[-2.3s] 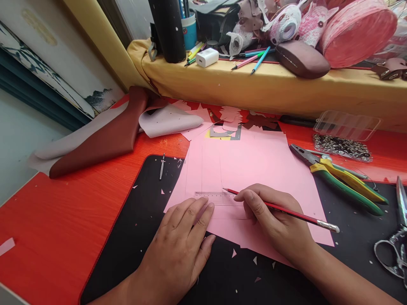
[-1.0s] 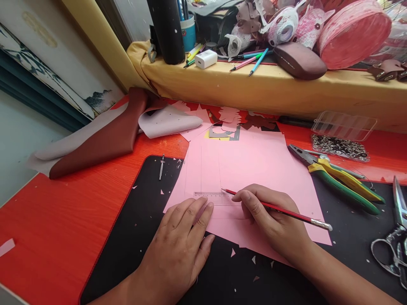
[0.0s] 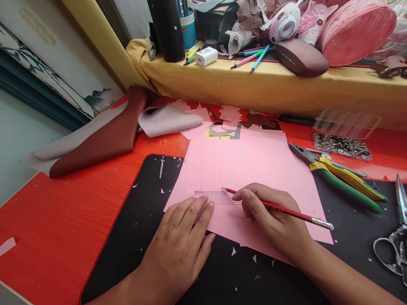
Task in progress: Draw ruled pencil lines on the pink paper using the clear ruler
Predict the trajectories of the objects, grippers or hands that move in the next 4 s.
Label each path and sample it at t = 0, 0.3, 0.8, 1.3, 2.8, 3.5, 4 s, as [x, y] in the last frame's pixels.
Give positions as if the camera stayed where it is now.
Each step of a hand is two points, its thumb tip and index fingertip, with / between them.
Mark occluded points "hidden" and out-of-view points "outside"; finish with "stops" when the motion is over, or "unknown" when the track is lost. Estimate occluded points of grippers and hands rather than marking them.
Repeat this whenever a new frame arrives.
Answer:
red and black pencil: [278, 208] [278, 208] [280, 206] [279, 206] [278, 207] [263, 196] [235, 184]
right hand: [241, 188]/[234, 205] [240, 188]/[234, 205] [243, 187]/[235, 203] [242, 188]/[234, 203] [244, 187]/[237, 203] [230, 177]/[225, 203] [208, 168]/[208, 194]

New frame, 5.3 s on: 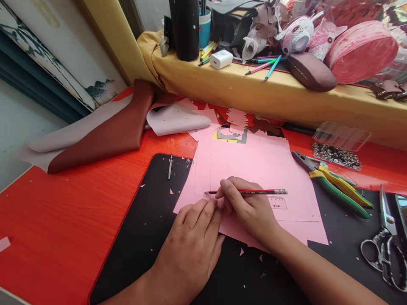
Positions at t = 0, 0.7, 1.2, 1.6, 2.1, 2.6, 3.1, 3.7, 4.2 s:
red and black pencil: [247, 191] [247, 192] [245, 193] [251, 199] [281, 200] [292, 203] stops
right hand: [220, 179]/[217, 202] [220, 179]/[216, 201] [219, 179]/[217, 202] [224, 186]/[223, 206] [254, 186]/[248, 206] [264, 187]/[255, 207] [264, 186]/[256, 206] [260, 186]/[254, 206] [261, 188]/[255, 207]

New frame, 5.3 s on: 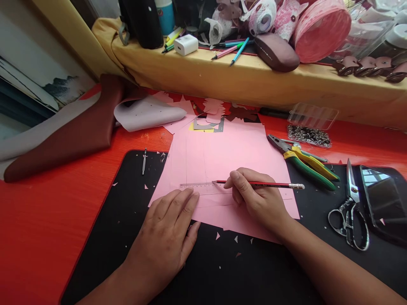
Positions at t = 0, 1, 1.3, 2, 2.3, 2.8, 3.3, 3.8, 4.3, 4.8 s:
clear plastic ruler: [220, 189] [219, 189] [219, 193] [217, 200] [217, 201] [217, 201] [217, 203] [216, 204] [216, 203] [214, 198]
left hand: [195, 217]/[199, 195] [194, 219]/[200, 197] [194, 221]/[201, 201] [192, 222]/[202, 208] [193, 222]/[203, 210] [194, 222]/[203, 212] [195, 226]/[204, 218] [195, 227]/[204, 217] [194, 227]/[206, 213] [195, 222]/[203, 204]
right hand: [230, 171]/[226, 191] [237, 170]/[229, 189] [238, 170]/[230, 189] [237, 172]/[230, 190] [237, 171]/[229, 190] [238, 172]/[231, 190] [236, 171]/[229, 189] [233, 174]/[227, 192] stops

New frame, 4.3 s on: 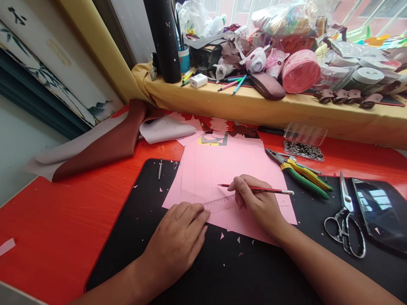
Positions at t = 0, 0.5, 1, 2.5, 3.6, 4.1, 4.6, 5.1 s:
clear plastic ruler: [221, 204] [219, 200] [219, 194] [211, 230] [210, 234] stops
left hand: [202, 223]/[212, 213] [202, 219]/[209, 205] [203, 215]/[204, 196] [206, 227]/[214, 204] [207, 230]/[214, 208] stops

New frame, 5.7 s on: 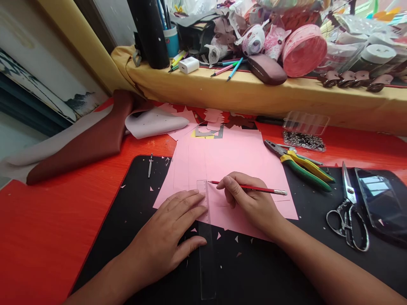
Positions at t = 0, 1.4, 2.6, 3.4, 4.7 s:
red and black pencil: [247, 187] [246, 187] [246, 187] [245, 188] [221, 182]
clear plastic ruler: [205, 236] [205, 237] [205, 237] [205, 238] [181, 239]
left hand: [202, 233]/[209, 208] [202, 234]/[208, 206] [202, 234]/[208, 208] [201, 233]/[208, 207] [182, 233]/[188, 208]
right hand: [222, 176]/[218, 192] [220, 175]/[218, 192] [221, 176]/[218, 192] [220, 175]/[218, 192] [199, 168]/[197, 187]

